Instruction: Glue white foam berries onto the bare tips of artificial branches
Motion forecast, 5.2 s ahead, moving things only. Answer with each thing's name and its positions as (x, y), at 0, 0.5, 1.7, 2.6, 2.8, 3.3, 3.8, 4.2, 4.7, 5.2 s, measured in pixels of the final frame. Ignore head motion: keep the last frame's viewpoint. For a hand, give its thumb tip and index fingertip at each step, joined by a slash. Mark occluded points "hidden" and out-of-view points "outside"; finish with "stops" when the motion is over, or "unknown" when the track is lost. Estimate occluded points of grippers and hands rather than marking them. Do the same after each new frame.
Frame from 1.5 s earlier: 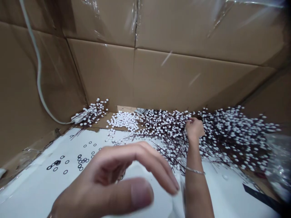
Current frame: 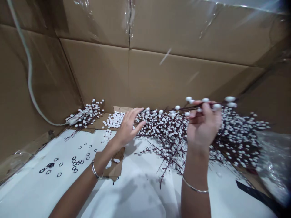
brown artificial branch with white berries: (186, 108) (151, 103) (148, 103) (120, 91) (113, 86) (115, 86) (120, 89) (129, 89) (137, 91) (138, 91)
small cardboard glue applicator: (119, 156) (119, 156) (119, 156) (119, 156) (119, 156) (119, 155) (137, 114) (142, 106) stops
left hand: (144, 122)/(145, 111) (141, 120)/(142, 123) (134, 117)/(137, 119) (117, 106)/(120, 108) (111, 102)/(114, 105) (112, 102)/(115, 105) (116, 103)/(119, 107) (125, 107)/(125, 110) (131, 110)/(130, 114) (132, 110)/(130, 114)
right hand: (203, 104)/(207, 104) (154, 113)/(154, 107) (144, 114)/(144, 113) (155, 120)/(153, 117) (133, 139)/(128, 140) (123, 149)/(125, 150) (146, 114)/(148, 115) (152, 112)/(155, 109) (150, 114)/(151, 111) (148, 115)/(150, 112)

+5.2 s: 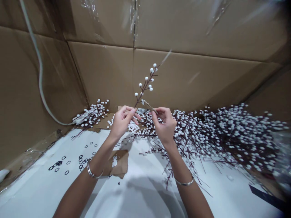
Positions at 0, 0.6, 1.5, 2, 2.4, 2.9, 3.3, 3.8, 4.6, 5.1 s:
brown artificial branch with white berries: (143, 90) (144, 90) (154, 94) (153, 94) (150, 94) (157, 100) (158, 101) (157, 101) (162, 107) (154, 101)
small cardboard glue applicator: (148, 105) (150, 105) (167, 99) (165, 100) (174, 98) (181, 98) (180, 99) (184, 99) (194, 98) (186, 100)
left hand: (137, 109)/(136, 113) (137, 109)/(135, 112) (142, 112)/(140, 116) (141, 113)/(139, 116) (139, 111)/(138, 115) (142, 114)/(142, 118) (143, 115)/(142, 119) (141, 114)/(141, 118) (144, 118)/(142, 122) (138, 113)/(137, 117)
right hand: (154, 114)/(156, 111) (156, 112)/(158, 111) (170, 108)/(174, 108) (168, 109)/(171, 109) (176, 106)/(180, 108) (181, 106)/(185, 109) (180, 107)/(185, 110) (186, 107)/(189, 110) (194, 107)/(197, 110) (187, 106)/(190, 109)

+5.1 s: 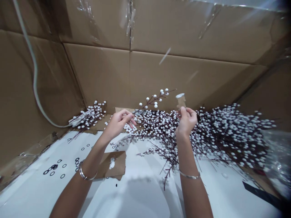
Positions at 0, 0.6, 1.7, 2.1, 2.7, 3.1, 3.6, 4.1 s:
brown artificial branch with white berries: (151, 102) (135, 95) (155, 102) (153, 98) (142, 104) (144, 102) stops
small cardboard glue applicator: (181, 101) (122, 155) stops
white foam berry: hidden hidden hidden hidden (128, 113) (134, 113) (136, 114) (137, 114)
left hand: (134, 114)/(133, 119) (122, 108)/(122, 112) (132, 122)/(134, 125) unknown
right hand: (182, 107)/(185, 109) (124, 146)/(122, 147) (146, 113)/(146, 113) (146, 114)/(146, 114) (136, 119)/(136, 121) (138, 119)/(139, 120) (138, 119)/(140, 122) (138, 119)/(141, 123)

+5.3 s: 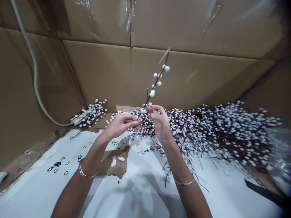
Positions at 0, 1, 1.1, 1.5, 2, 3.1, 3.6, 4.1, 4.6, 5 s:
brown artificial branch with white berries: (151, 93) (160, 104) (159, 105) (146, 113) (142, 113) (144, 112) (144, 112) (146, 113) (145, 112) (149, 108)
white foam berry: hidden hidden hidden (129, 112) (134, 111) (137, 112) (137, 112) (139, 113) (139, 112) (142, 108)
left hand: (141, 123)/(142, 126) (122, 138)/(123, 138) (124, 133)/(124, 133) (129, 111)/(130, 108) (133, 108)/(131, 109) (137, 110)/(133, 112) (137, 111)/(135, 111) (139, 112)/(136, 113) (140, 112)/(136, 113) (133, 110)/(138, 105)
right hand: (149, 114)/(151, 107) (157, 108)/(157, 106) (156, 108)/(156, 107) (143, 114)/(142, 115) (138, 117)/(140, 118) (140, 117)/(144, 121) (139, 117)/(143, 120) (141, 118)/(143, 120) (141, 117)/(142, 118) (145, 112)/(145, 113)

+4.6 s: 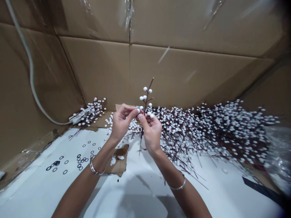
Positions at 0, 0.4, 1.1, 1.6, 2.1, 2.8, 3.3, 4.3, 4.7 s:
brown artificial branch with white berries: (145, 111) (148, 107) (147, 101) (162, 113) (158, 117) (155, 119) (147, 124) stops
white foam berry: hidden hidden hidden hidden hidden hidden (129, 110) (137, 109) (138, 110)
left hand: (139, 110)/(136, 111) (133, 108)/(138, 103) (147, 125)/(145, 126) (143, 128)/(144, 131) (125, 135)/(127, 134) (126, 132)/(128, 132) (131, 111)/(130, 108) (137, 110)/(135, 109) (138, 110)/(135, 109)
right hand: (141, 115)/(142, 116) (144, 111)/(145, 111) (164, 107)/(155, 100) (164, 104)/(164, 102) (159, 106)/(159, 105) (156, 108)/(156, 106) (145, 113)/(146, 112) (142, 116)/(143, 115) (142, 116)/(145, 117)

